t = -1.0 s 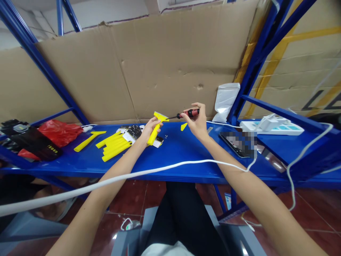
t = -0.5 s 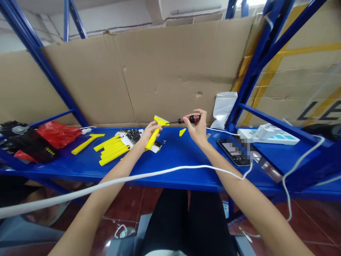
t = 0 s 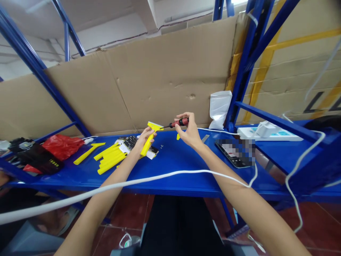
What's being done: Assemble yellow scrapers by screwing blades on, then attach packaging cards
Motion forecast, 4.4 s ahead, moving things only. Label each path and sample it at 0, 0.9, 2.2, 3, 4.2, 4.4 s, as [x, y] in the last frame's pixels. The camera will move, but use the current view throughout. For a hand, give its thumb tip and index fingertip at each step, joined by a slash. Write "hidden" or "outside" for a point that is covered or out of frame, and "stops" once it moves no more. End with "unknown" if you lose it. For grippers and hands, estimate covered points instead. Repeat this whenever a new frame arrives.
right hand: [174, 124]/[180, 117] [174, 123]/[182, 116] [174, 124]/[184, 110] [177, 123]/[186, 107] [175, 123]/[185, 112] [174, 126]/[183, 113]

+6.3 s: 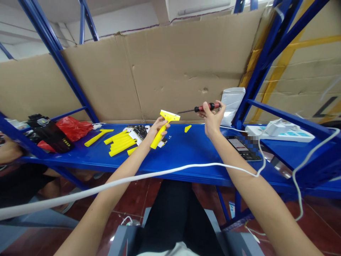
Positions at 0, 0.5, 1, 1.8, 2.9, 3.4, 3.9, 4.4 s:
red and black screwdriver: [202, 108] [204, 106] [195, 110] [188, 114] stops
left hand: [168, 121]/[164, 117] [171, 125]/[168, 119] [172, 125]/[170, 120] [173, 127]/[171, 123] [172, 127]/[169, 124] stops
right hand: [203, 104]/[215, 103] [205, 102]/[220, 98] [189, 113]/[208, 97] [183, 119]/[196, 101] [183, 116]/[193, 105] stops

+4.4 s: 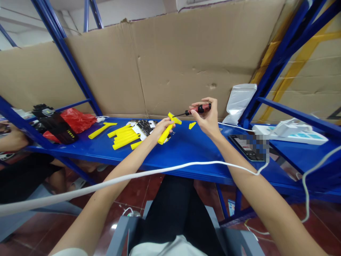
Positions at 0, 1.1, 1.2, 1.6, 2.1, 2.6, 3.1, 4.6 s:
right hand: [191, 111]/[201, 102] [189, 112]/[198, 105] [189, 111]/[197, 107] [188, 113]/[196, 108] [187, 116]/[193, 110] [189, 113]/[196, 107] [190, 112]/[198, 107] [190, 111]/[200, 106]

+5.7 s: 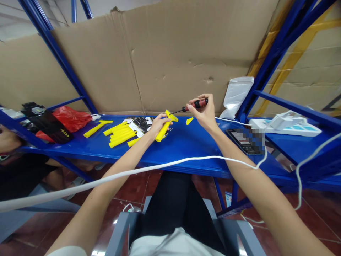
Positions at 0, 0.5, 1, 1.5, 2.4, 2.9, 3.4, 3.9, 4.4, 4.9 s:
yellow scraper: [165, 127] [165, 127] [167, 127] [167, 125] [161, 116] [168, 123] [173, 126] [175, 117] [178, 117] [185, 115]
red and black screwdriver: [192, 107] [192, 104] [186, 103] [200, 97] [186, 126] [176, 126] stops
left hand: [172, 120]/[168, 116] [173, 120]/[168, 116] [173, 121]/[170, 116] [175, 120]/[172, 114] [164, 112]/[160, 106] [172, 115]/[175, 113] [177, 118]/[182, 125] [174, 115]/[178, 120] [175, 114]/[175, 125] [155, 125]/[152, 122]
right hand: [187, 106]/[198, 99] [187, 105]/[196, 102] [183, 107]/[187, 107] [187, 103]/[190, 105] [190, 129]/[181, 128] [181, 120]/[179, 106] [180, 112]/[185, 115] [189, 104]/[191, 106] [182, 110]/[189, 107] [187, 107]/[191, 107]

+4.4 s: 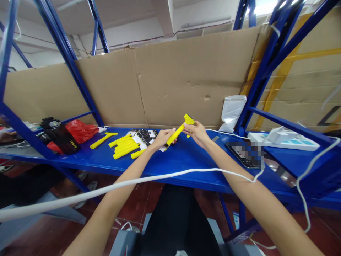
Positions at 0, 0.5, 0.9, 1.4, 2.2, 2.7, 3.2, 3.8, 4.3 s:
yellow scraper: [179, 130] [186, 129] [188, 127] [191, 121] [193, 119] [190, 119] stops
black and white packaging card: hidden hidden [155, 132] [160, 117] [173, 120] [172, 122] [171, 123] [173, 121] [172, 127]
left hand: [176, 128]/[177, 138] [158, 138]/[155, 134] [158, 135]/[155, 129] [166, 126]/[157, 112] [174, 130]/[169, 119] [176, 133]/[170, 119] [172, 128]/[171, 118] [171, 125]/[169, 117] [178, 131]/[175, 130]
right hand: [182, 124]/[189, 121] [187, 121]/[191, 121] [190, 120]/[196, 121] [199, 114]/[207, 118] [199, 114]/[205, 120] [197, 114]/[200, 119] [198, 113]/[199, 118] [200, 112]/[199, 118] [197, 112]/[199, 115]

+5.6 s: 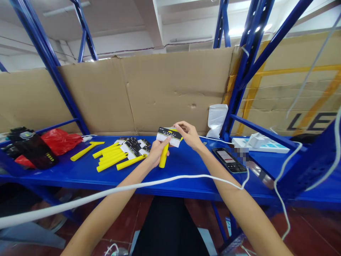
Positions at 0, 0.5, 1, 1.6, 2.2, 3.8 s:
yellow scraper: [166, 147] [164, 147] [162, 146] [160, 147] [169, 139] [141, 158]
black and white packaging card: [169, 137] [167, 132] [163, 129] [162, 130] [174, 129] [156, 154]
left hand: [174, 137]/[173, 139] [172, 136]/[170, 140] [166, 133]/[168, 140] [162, 135]/[168, 141] [173, 144]/[166, 136] [157, 158]/[149, 160]
right hand: [175, 125]/[174, 127] [171, 132]/[178, 136] [181, 120]/[174, 125] [171, 131]/[171, 130] [176, 125]/[180, 127] [225, 168]/[229, 166]

